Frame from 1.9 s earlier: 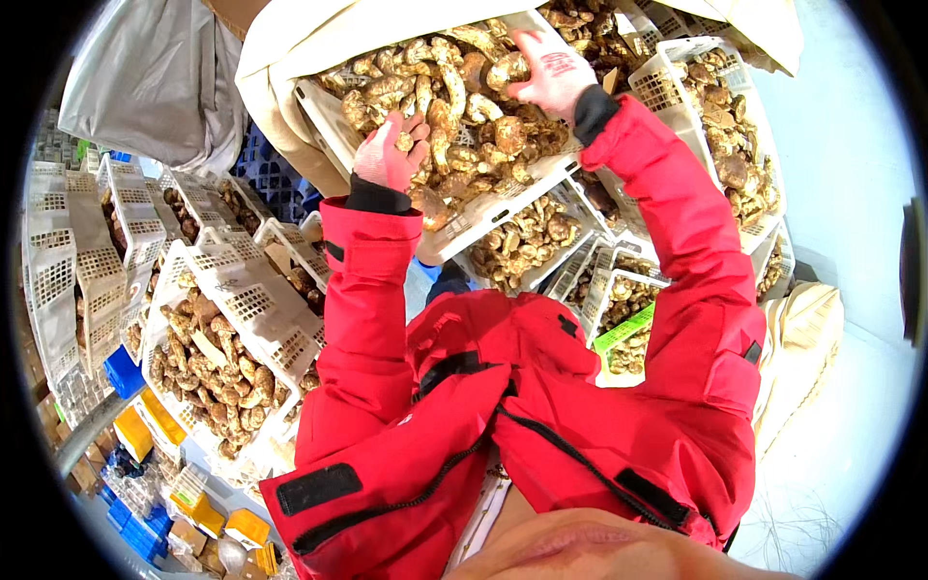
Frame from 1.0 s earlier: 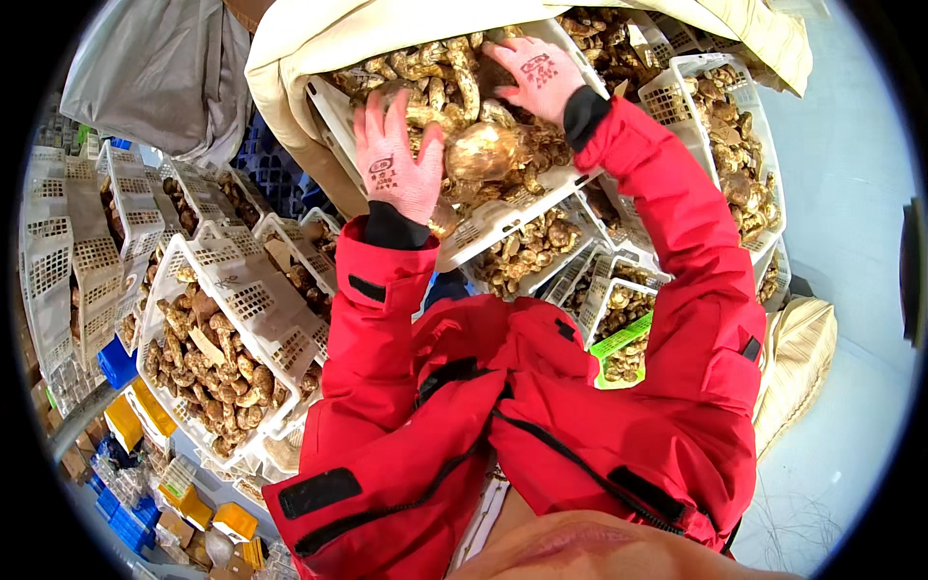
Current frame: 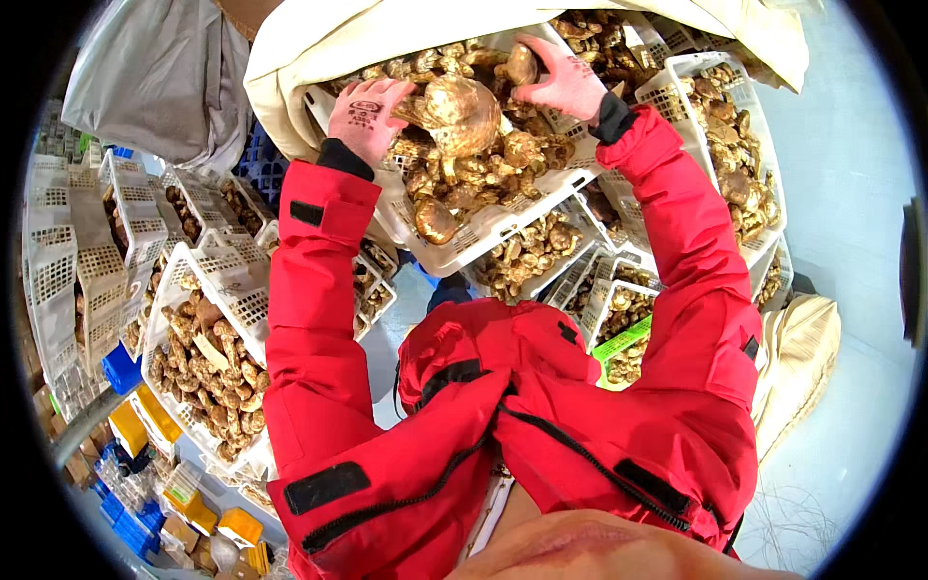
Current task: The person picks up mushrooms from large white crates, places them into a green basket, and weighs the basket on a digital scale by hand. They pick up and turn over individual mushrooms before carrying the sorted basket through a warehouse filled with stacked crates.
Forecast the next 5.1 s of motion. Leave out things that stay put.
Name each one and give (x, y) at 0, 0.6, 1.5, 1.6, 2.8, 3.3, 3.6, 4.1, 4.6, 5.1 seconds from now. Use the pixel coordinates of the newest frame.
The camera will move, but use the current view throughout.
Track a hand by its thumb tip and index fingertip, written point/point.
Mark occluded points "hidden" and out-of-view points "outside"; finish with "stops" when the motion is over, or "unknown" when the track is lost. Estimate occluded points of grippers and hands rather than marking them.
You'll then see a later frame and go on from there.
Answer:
large round-capped mushroom: (452, 113) (528, 108) hidden hidden hidden hidden hidden hidden hidden hidden
long-stemmed brown mushroom: (519, 65) (638, 68) (397, 81) (397, 81) hidden hidden hidden hidden hidden hidden
broad-capped brown mushroom: hidden hidden hidden hidden (598, 158) (643, 261) (658, 311) (652, 349) (657, 337) hidden
left hand: (401, 112)/(405, 80) (502, 147)/(487, 119) (413, 109)/(422, 114) (398, 103)/(412, 107) (581, 203)/(581, 144) (646, 240)/(645, 251) (655, 276)/(648, 282) (621, 310)/(611, 315) (607, 311)/(604, 314) (585, 295)/(589, 285)
right hand: (521, 87)/(523, 39) (651, 57)/(608, 45) (493, 56)/(480, 40) (490, 51)/(476, 34) (637, 144)/(620, 113) (655, 291)/(667, 270) (650, 334)/(649, 329) (639, 351)/(641, 355) (648, 352)/(650, 349) (643, 168)/(628, 143)

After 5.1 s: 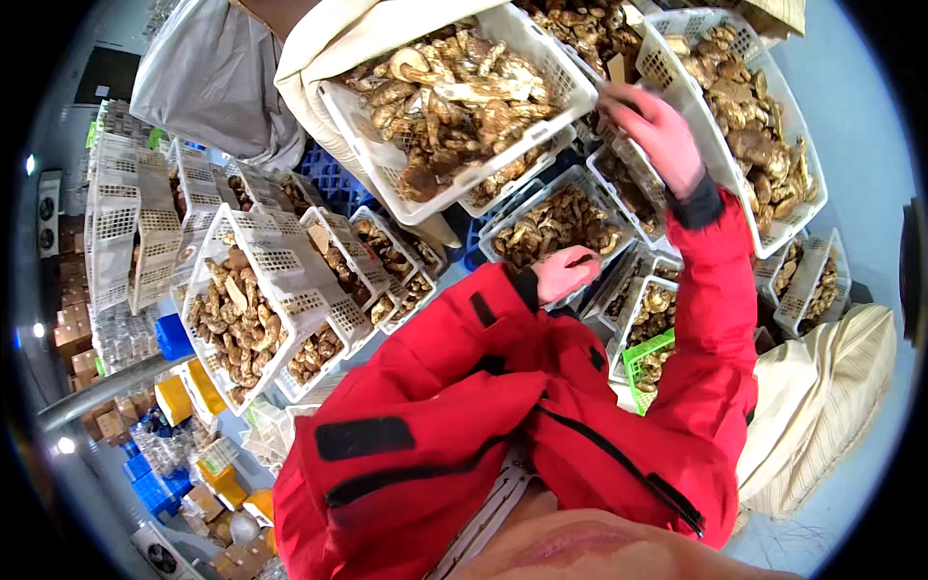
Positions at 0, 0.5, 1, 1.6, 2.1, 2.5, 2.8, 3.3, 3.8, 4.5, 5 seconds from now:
cream striped cloth cover: (355, 29) (355, 29) (355, 29) (355, 29) (355, 29) (355, 29) (355, 29) (355, 29) (355, 29) (370, 49) (363, 209)
mottled brown mushroom: hidden hidden hidden hidden hidden hidden hidden (484, 28) (430, 74) (215, 181) (450, 151)
left hand: (591, 269)/(599, 261) (475, 240)/(492, 214) (462, 195)/(486, 176) (428, 176)/(457, 159) (444, 153)/(462, 138) (434, 155)/(455, 139) (423, 153)/(445, 138) (415, 104)/(419, 90) (428, 96)/(445, 101) (211, 197)/(226, 159) (431, 189)/(468, 153)
right hand: (620, 112)/(607, 92) (476, 18)/outside (479, 23)/(473, 6) (493, 23)/(495, 5) (467, 19)/outside (468, 23)/outside (471, 28)/(477, 5) (495, 20)/outside (485, 3)/outside (443, 13)/outside (636, 288)/(639, 278)

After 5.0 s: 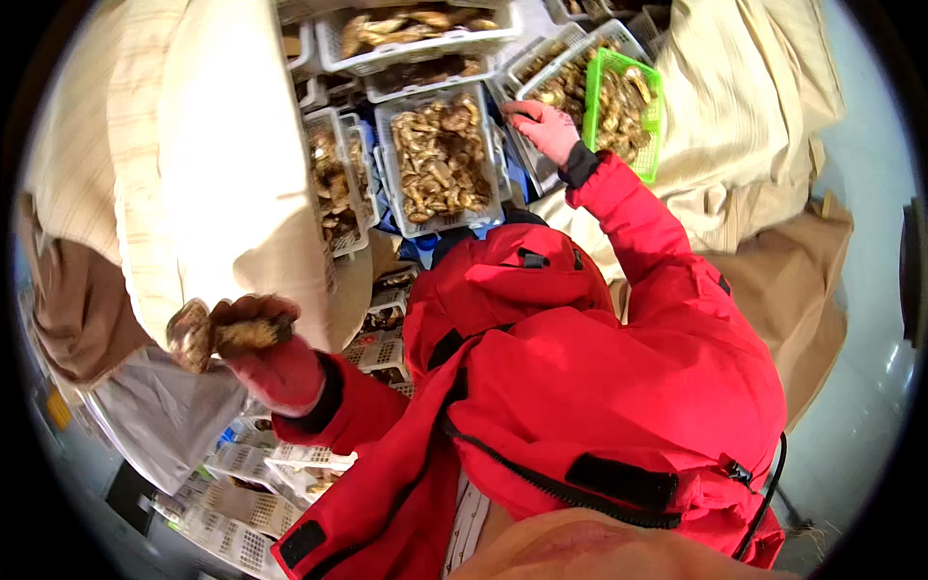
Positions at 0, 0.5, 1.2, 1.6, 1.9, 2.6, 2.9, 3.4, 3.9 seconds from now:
green plastic basket: (624, 116) (604, 119) (582, 112) (511, 166) (510, 238) (496, 412) (500, 447) (478, 474) (461, 474)
mottled brown mushroom: (220, 335) (537, 149) (392, 252) (484, 330) (508, 406) (544, 467) (561, 476) (567, 480) (559, 487)
left hand: (244, 372)/(233, 310) (536, 159)/(542, 154) (411, 269)/(403, 237) (506, 340)/(492, 317) (513, 406)/(506, 391) (545, 468)/(536, 461) (560, 477)/(554, 471) (563, 484)/(561, 474) (559, 492)/(556, 480)
right hand: (520, 129)/(511, 119) (606, 172)/(592, 172) (612, 178)/(604, 170) (591, 167)/(587, 168) (524, 202)/(519, 192) (475, 387)/(470, 382) (475, 420)/(476, 415) (461, 448)/(462, 443) (468, 450)/(459, 448)

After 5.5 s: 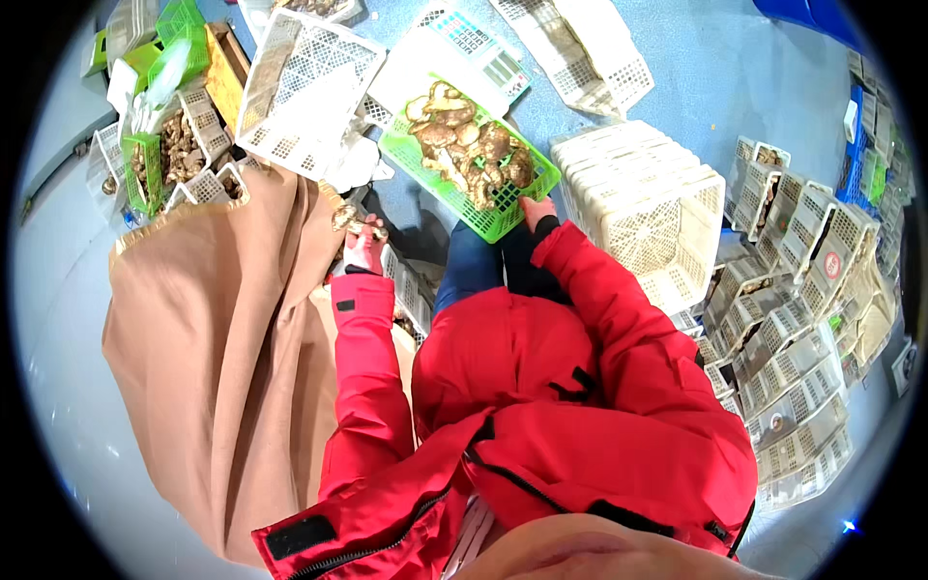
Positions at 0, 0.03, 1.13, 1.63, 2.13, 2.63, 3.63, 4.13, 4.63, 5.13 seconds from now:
green plastic basket: (468, 155) (471, 152) (475, 123) (458, 129) (439, 129) (437, 107) stops
empty white plastic crate: (307, 96) (307, 96) (309, 82) (281, 44) (289, 37) stops
mottled brown mushroom: (355, 222) (354, 215) (338, 119) (285, 89) (272, 176) (349, 151) (452, 152) (441, 148) (447, 139) (447, 139)
left hand: (365, 226)/(359, 216) (361, 220)/(357, 210) (341, 120)/(347, 114) (288, 91)/(290, 86) (271, 181)/(273, 174) (352, 160)/(348, 151) (445, 170)/(452, 161) (454, 172)/(449, 154) (452, 186)/(454, 175) (467, 197)/(469, 186)
right hand: (520, 195)/(522, 196) (521, 194)/(523, 195) (543, 190)/(543, 187) (520, 187)/(519, 184) (486, 180)/(490, 176) (480, 151)/(482, 151) (487, 190)/(478, 192) (495, 187)/(485, 189) stops

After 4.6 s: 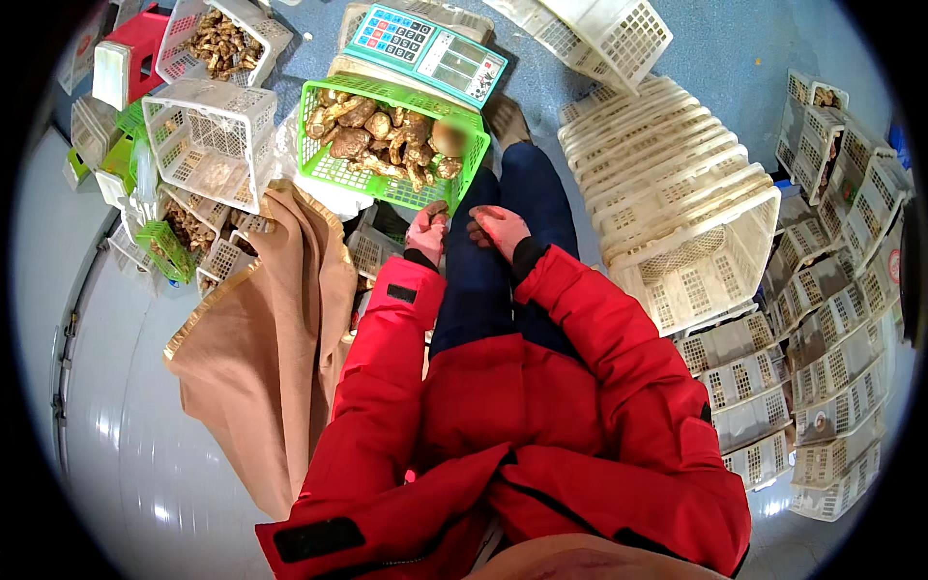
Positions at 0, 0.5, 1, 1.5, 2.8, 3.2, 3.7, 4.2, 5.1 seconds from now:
left hand: (440, 218)/(441, 202) (457, 230)/(459, 212) (452, 234)/(454, 221) (441, 245)/(445, 234) (443, 258)/(446, 252) (440, 264)/(444, 256) (438, 274)/(443, 266) (446, 279)/(450, 272) (421, 248)/(422, 237)
right hand: (478, 212)/(471, 213) (479, 212)/(470, 212) (486, 204)/(475, 204) (512, 80)/(507, 69) (478, 42)/(475, 23) (450, 26)/(443, 6) (408, 27)/(390, 3) (401, 22)/(390, 7) (516, 92)/(503, 82)

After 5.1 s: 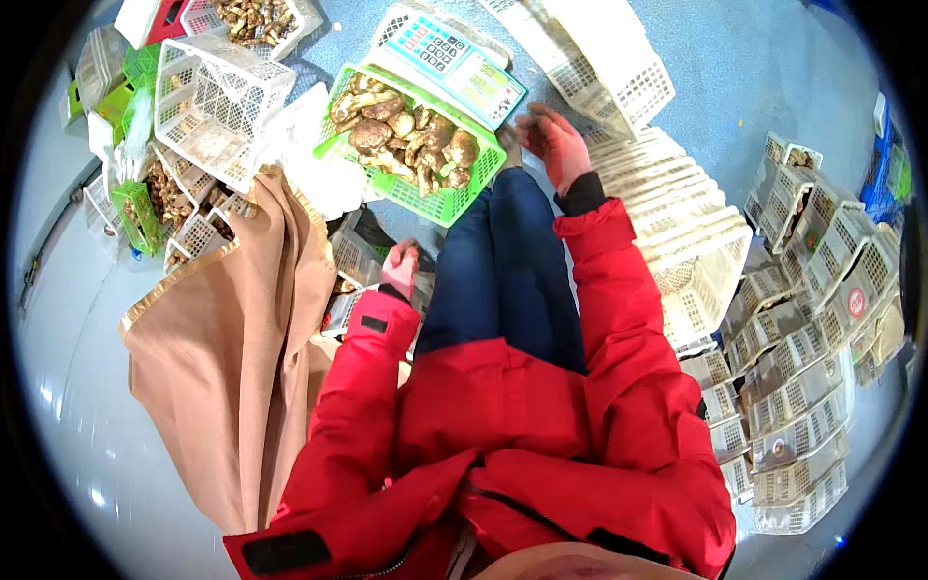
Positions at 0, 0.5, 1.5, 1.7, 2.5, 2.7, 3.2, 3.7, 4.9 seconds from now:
green plastic basket: (410, 142) (411, 134) (393, 141) (390, 141) (411, 136) (415, 134) (417, 134) (386, 141) (487, 420)
dark-capped mushroom: hidden hidden hidden hidden hidden hidden hidden (408, 167) (676, 390)
left hand: (414, 251)/(416, 242) (428, 264)/(432, 253) (425, 279)/(432, 270) (426, 280)/(433, 271) (429, 271)/(438, 263) (429, 271)/(439, 263) (424, 254)/(426, 242) (430, 181)/(410, 159) (655, 391)/(671, 363)
right hand: (545, 118)/(533, 107) (479, 170)/(482, 157) (389, 92)/(396, 70) (385, 89)/(391, 68) (475, 140)/(485, 130) (476, 125)/(482, 126) (471, 123)/(478, 125) (470, 143)/(466, 144) (654, 435)/(640, 414)

